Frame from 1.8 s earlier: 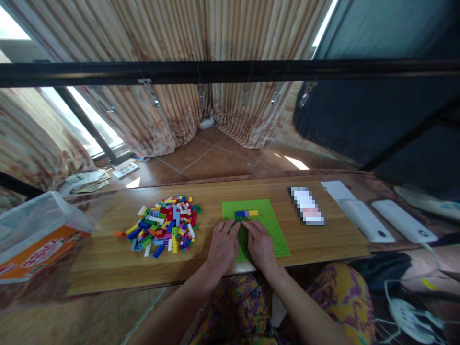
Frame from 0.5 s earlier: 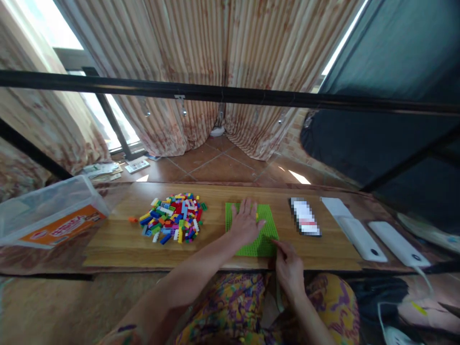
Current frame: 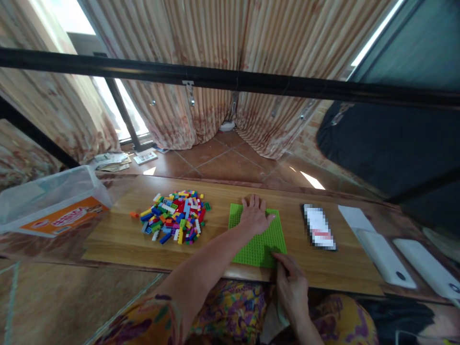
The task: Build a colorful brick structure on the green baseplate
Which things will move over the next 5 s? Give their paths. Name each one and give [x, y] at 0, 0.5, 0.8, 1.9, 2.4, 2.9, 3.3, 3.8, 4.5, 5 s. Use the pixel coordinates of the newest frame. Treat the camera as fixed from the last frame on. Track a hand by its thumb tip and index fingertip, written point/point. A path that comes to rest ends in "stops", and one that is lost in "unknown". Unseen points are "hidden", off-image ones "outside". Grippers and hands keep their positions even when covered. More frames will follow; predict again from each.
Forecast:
left hand: [276, 213]/[264, 199] [279, 215]/[266, 199] [275, 224]/[263, 205] [178, 226]/[179, 217] [180, 224]/[180, 216] [220, 241]/[223, 233] [235, 242]/[236, 233] [221, 236]/[222, 232] [179, 241]/[184, 232] [187, 240]/[186, 241]
right hand: [279, 261]/[272, 255] [276, 256]/[266, 249] [270, 260]/[258, 255] [247, 249]/[249, 237] stops

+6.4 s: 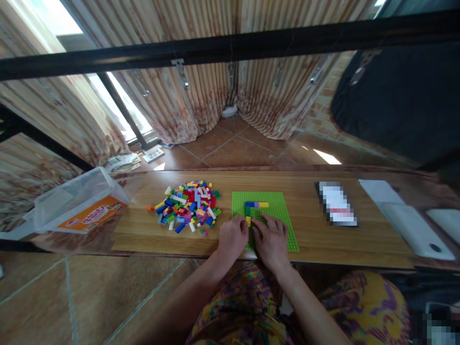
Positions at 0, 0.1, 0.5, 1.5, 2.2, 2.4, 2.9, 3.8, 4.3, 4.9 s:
dark green brick: [216, 194] [216, 194] [216, 194] [216, 194] [216, 194] [216, 194] [216, 194] [216, 194] [232, 213] [261, 249]
left hand: [244, 223]/[245, 225] [244, 223]/[246, 225] [245, 221]/[246, 222] [246, 218]/[247, 222] [257, 236]/[250, 215] [260, 236]/[251, 215] [261, 223]/[251, 209] [254, 206]/[254, 195] [222, 196]/[227, 194] [261, 248]/[259, 241]
right hand: [255, 227]/[252, 221] [255, 225]/[251, 220] [255, 223]/[252, 219] [262, 230]/[249, 217] [281, 237]/[273, 228] [282, 238]/[273, 229] [281, 239]/[273, 229] [279, 240]/[272, 229] [280, 239]/[272, 229] [262, 256]/[258, 245]

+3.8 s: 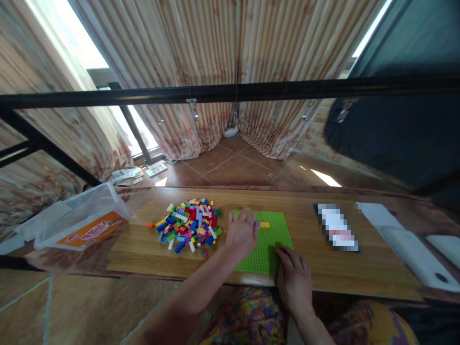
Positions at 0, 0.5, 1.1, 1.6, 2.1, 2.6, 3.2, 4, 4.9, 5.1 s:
dark green brick: [218, 212] [233, 233] [263, 274] [262, 264] [256, 244] stops
left hand: [255, 227]/[255, 215] [223, 215]/[228, 213] [263, 272]/[261, 264] [257, 266]/[258, 256] [242, 257]/[246, 242] [246, 260]/[254, 242] [247, 260]/[254, 244] [247, 259]/[253, 244] [256, 259]/[259, 242] [263, 263]/[265, 244]
right hand: [282, 264]/[274, 251] [282, 263]/[274, 251] [265, 282]/[259, 269] [270, 270]/[262, 261] [263, 247]/[255, 244] [261, 246]/[254, 245] [261, 246]/[253, 245] [259, 245]/[252, 245] [311, 246]/[306, 243] [306, 246]/[300, 243]

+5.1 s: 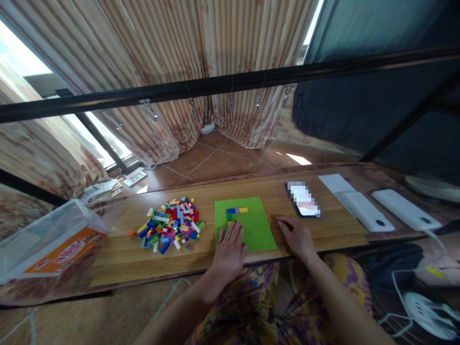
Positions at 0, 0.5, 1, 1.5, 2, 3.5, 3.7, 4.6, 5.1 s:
left hand: [244, 245]/[245, 228] [250, 248]/[244, 228] [247, 251]/[244, 228] [253, 253]/[246, 229] [243, 234]/[241, 218] [226, 213]/[229, 210] [224, 215]/[227, 208] [232, 230]/[227, 214] [232, 233]/[226, 213]
right hand: [279, 222]/[275, 220] [280, 222]/[275, 220] [252, 201]/[248, 202] [239, 208]/[237, 210] [252, 210]/[249, 208] [244, 209]/[240, 209] [242, 210]/[240, 210] [236, 226]/[243, 233] [236, 230]/[243, 233]

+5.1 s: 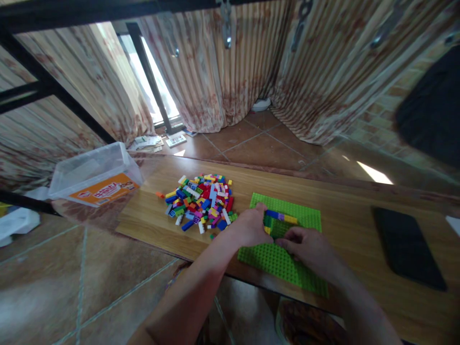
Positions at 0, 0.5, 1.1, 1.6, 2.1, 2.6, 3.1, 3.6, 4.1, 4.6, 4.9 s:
left hand: [271, 242]/[267, 213] [272, 242]/[267, 214] [271, 231]/[269, 205] [270, 232]/[269, 204] [259, 209]/[262, 198] [262, 212]/[262, 195] [263, 217]/[265, 200] [262, 219]/[264, 201] [263, 220]/[267, 204] [257, 202]/[263, 198] [223, 192]/[224, 196]
right hand: [277, 240]/[283, 247] [277, 238]/[283, 247] [278, 231]/[281, 237] [304, 218]/[297, 222] [316, 220]/[308, 208] [303, 221]/[296, 207] [301, 223]/[294, 210] [294, 222]/[281, 211] [289, 225]/[283, 214] [292, 213]/[286, 208] [280, 213]/[275, 209]

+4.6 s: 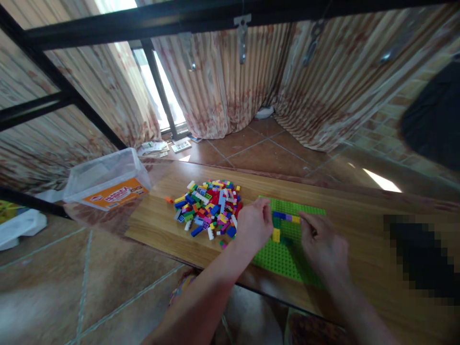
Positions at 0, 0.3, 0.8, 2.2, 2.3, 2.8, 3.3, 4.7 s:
small orange brick: hidden hidden hidden [293, 221] [307, 220] [309, 237] [303, 240] [297, 240]
small blue brick: hidden hidden hidden [286, 219] [283, 216] [275, 208] [272, 208] [270, 204]
left hand: [268, 209]/[273, 204] [233, 198]/[234, 201] [216, 216]/[214, 211] [295, 228]/[287, 225] [292, 223]/[283, 220] [283, 214]/[278, 209] [281, 216]/[275, 209] [278, 210]/[274, 209]
right hand: [303, 220]/[297, 215] [291, 220]/[286, 216] [296, 220]/[289, 215] [297, 224]/[294, 220] [311, 222]/[309, 213] [311, 241]/[305, 236] [307, 245]/[299, 240] [299, 241]/[294, 235]

